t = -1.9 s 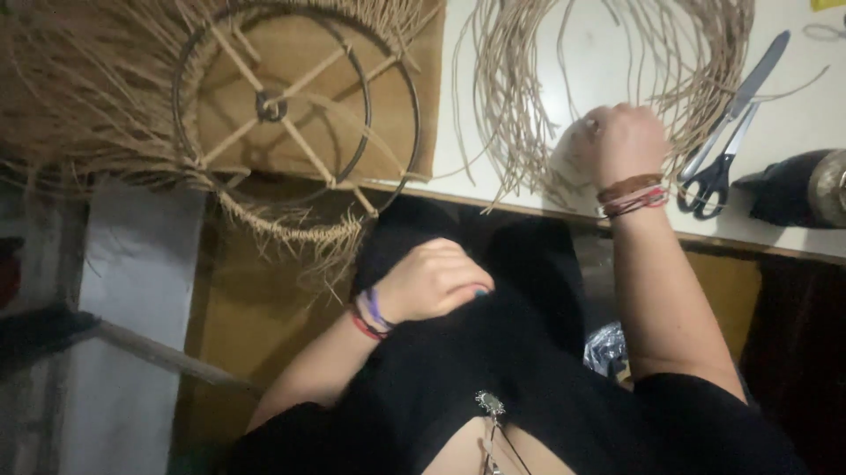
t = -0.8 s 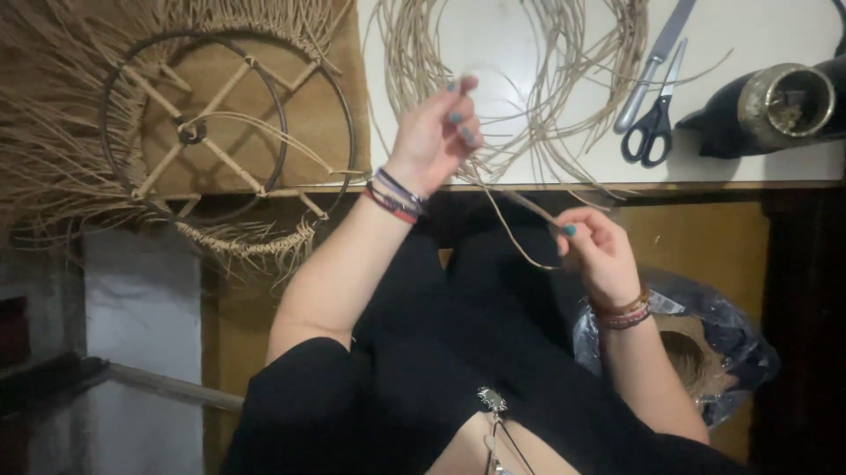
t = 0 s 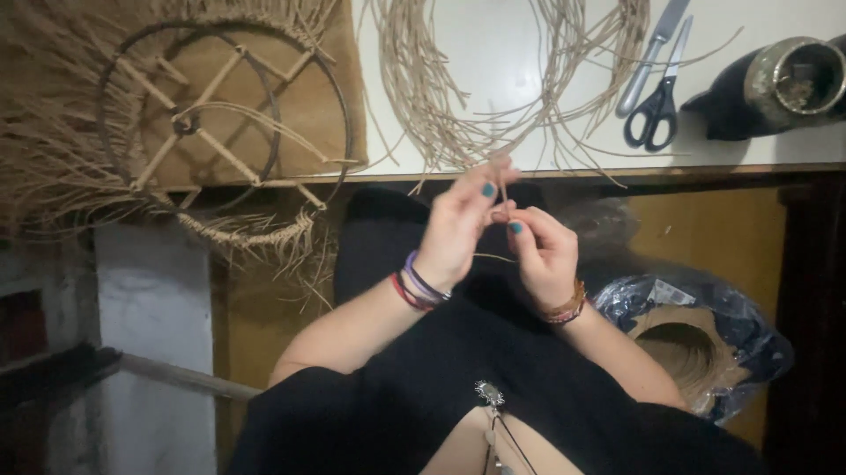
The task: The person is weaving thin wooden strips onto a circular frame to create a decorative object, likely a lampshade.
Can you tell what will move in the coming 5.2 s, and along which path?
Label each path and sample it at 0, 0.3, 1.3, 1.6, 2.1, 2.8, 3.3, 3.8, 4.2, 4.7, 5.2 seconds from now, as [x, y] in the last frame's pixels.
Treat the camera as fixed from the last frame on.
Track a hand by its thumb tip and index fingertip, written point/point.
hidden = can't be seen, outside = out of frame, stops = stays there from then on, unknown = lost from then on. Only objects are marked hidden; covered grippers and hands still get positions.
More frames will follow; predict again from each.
thin tan strip: [505, 251] [479, 253] [389, 231] [380, 291] [347, 260] [328, 247] [310, 247] [309, 244] [331, 221] [328, 215] [324, 247]
left hand: [494, 186]/[506, 168] [475, 209]/[495, 213] [276, 188]/[289, 191] [339, 246]/[355, 231] [362, 224]/[354, 219] [314, 269]/[320, 265] [237, 248]/[261, 214] [240, 252]/[281, 265] [204, 221]/[231, 243] [219, 246]/[259, 274] [333, 274]/[339, 272]
right hand: [513, 218]/[496, 220] [491, 237]/[476, 238] [471, 267]/[476, 272] [446, 252]/[437, 255] [304, 209]/[302, 211] [347, 265]/[347, 259] [340, 237]/[336, 242] [334, 239]/[330, 239] [364, 217]/[376, 224] [363, 206]/[373, 216] [375, 266]/[362, 261]

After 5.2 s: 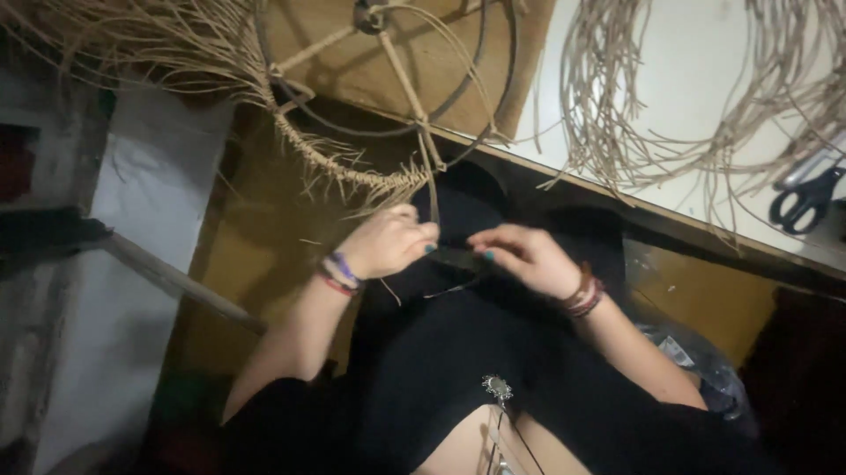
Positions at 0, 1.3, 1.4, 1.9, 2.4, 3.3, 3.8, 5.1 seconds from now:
thin tan strip: hidden outside outside [728, 94] [694, 197] [627, 307] [609, 284] [545, 228]
left hand: [436, 243]/[433, 240] [580, 119]/[619, 104] [596, 92]/[629, 74] [617, 82]/[644, 94] [620, 103]/[636, 73] [637, 172]/[657, 163] [633, 278]/[651, 284] [505, 155]/[523, 167]
right hand: [485, 250]/[470, 240] outside outside [739, 103]/[712, 82] [789, 185]/[761, 184] [676, 291]/[652, 282] [609, 301]/[582, 300] [570, 284]/[563, 288]

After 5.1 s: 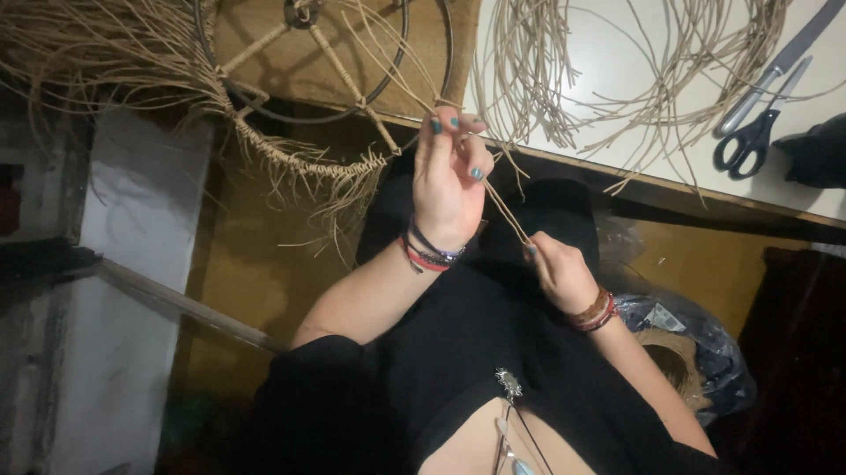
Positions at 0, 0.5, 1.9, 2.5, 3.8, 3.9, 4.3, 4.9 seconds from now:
thin tan strip: [492, 193] [449, 238] [401, 185] [400, 183] [403, 165] [402, 165] [430, 173] hidden
left hand: [434, 122]/[451, 130] [375, 200]/[404, 240] [418, 234]/[411, 242] [390, 154]/[385, 137] [285, 135]/[306, 170] [299, 153]/[321, 189] [413, 223]/[417, 212] [440, 225]/[442, 224]
right hand: [529, 248]/[525, 254] [513, 245]/[507, 241] [411, 203]/[395, 202] [414, 187]/[403, 183] [418, 162]/[430, 175] [420, 165]/[427, 173] [425, 222]/[426, 240] [510, 68]/[484, 56]

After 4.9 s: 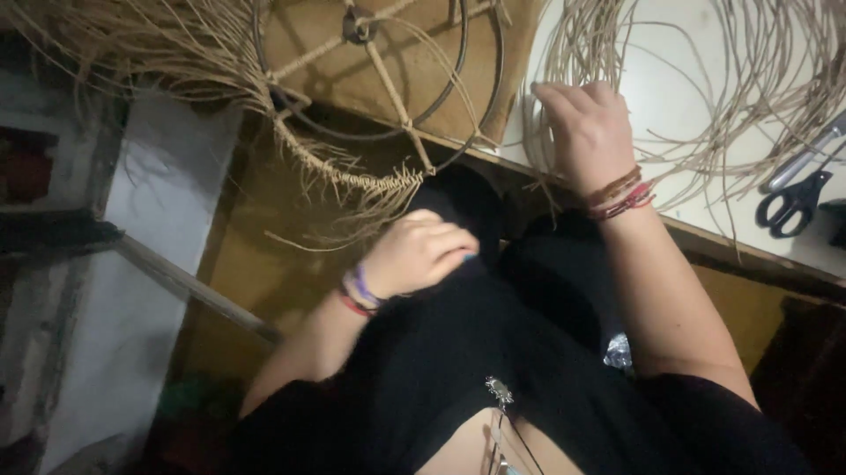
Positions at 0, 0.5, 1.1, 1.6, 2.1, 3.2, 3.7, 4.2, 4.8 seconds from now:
thin tan strip: hidden [531, 106] [513, 286] [521, 244] [526, 256] [458, 286] [416, 199] [438, 207] [434, 193]
left hand: [471, 252]/[472, 250] [494, 193]/[514, 198] [430, 176]/[443, 197] [503, 222]/[525, 205] [508, 226]/[529, 240] [444, 219]/[433, 173] [450, 206]/[442, 196] [444, 244]/[445, 247] [436, 178]/[431, 175]
right hand: [561, 102]/[536, 87] [539, 107]/[528, 106] [609, 259]/[590, 250] [569, 284]/[559, 279] [567, 284]/[554, 283] [488, 225]/[478, 219] [427, 182]/[421, 177] [441, 216]/[429, 212] [450, 203]/[444, 191]

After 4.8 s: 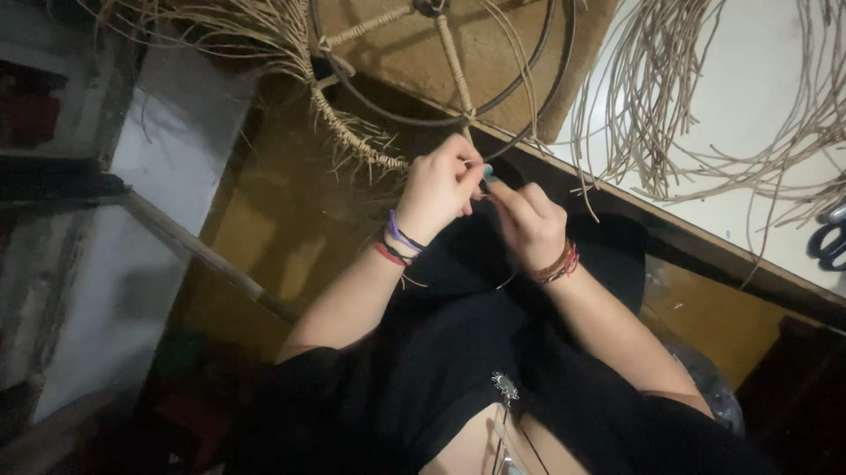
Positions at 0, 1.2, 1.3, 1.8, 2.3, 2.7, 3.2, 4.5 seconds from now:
thin tan strip: [478, 185] [480, 177] [479, 174] [473, 182] [475, 204] [473, 193] stops
left hand: [485, 169]/[479, 165] [386, 126]/[394, 162] [374, 119]/[381, 156] [486, 230]/[474, 250] [434, 250]/[427, 252] [410, 173]/[382, 160] [411, 184]/[399, 136] [460, 169]/[466, 158]
right hand: [495, 197]/[491, 184] [492, 185]/[502, 198] [494, 180]/[502, 192] [475, 170]/[478, 174] [490, 206]/[484, 192] [479, 162]/[484, 153] stops

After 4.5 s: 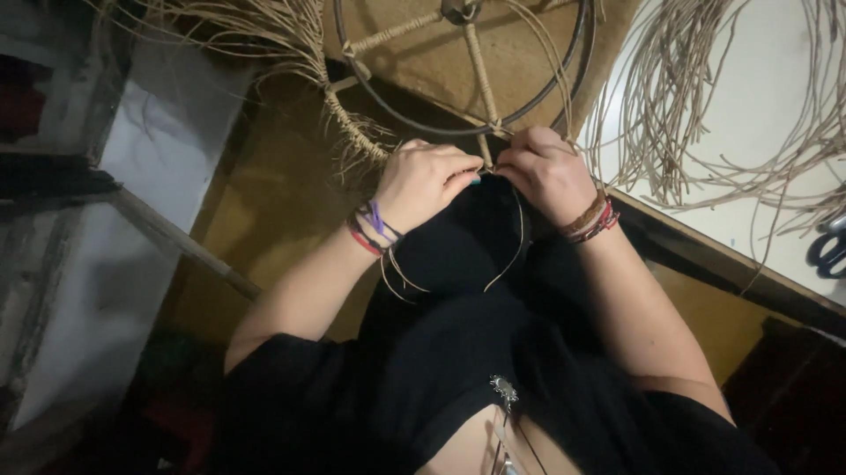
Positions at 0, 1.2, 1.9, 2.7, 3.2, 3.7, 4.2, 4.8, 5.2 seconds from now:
thin tan strip: hidden hidden [625, 78] [724, 85] [634, 277] [654, 289] [636, 280] [558, 237] [550, 234]
left hand: [475, 176]/[482, 165] [444, 192]/[468, 177] [614, 201]/[649, 201] [627, 148]/[656, 134] [571, 116]/[586, 146] [659, 273]/[680, 260] [667, 293]/[646, 324] [525, 165]/[546, 184] [501, 168]/[524, 183]
right hand: [495, 168]/[497, 159] [501, 171]/[500, 154] [636, 67]/[630, 67] [756, 93]/[736, 87] [700, 291]/[673, 296] [650, 304]/[621, 310] [629, 293]/[611, 322] [587, 308]/[568, 308] [582, 284]/[574, 290]

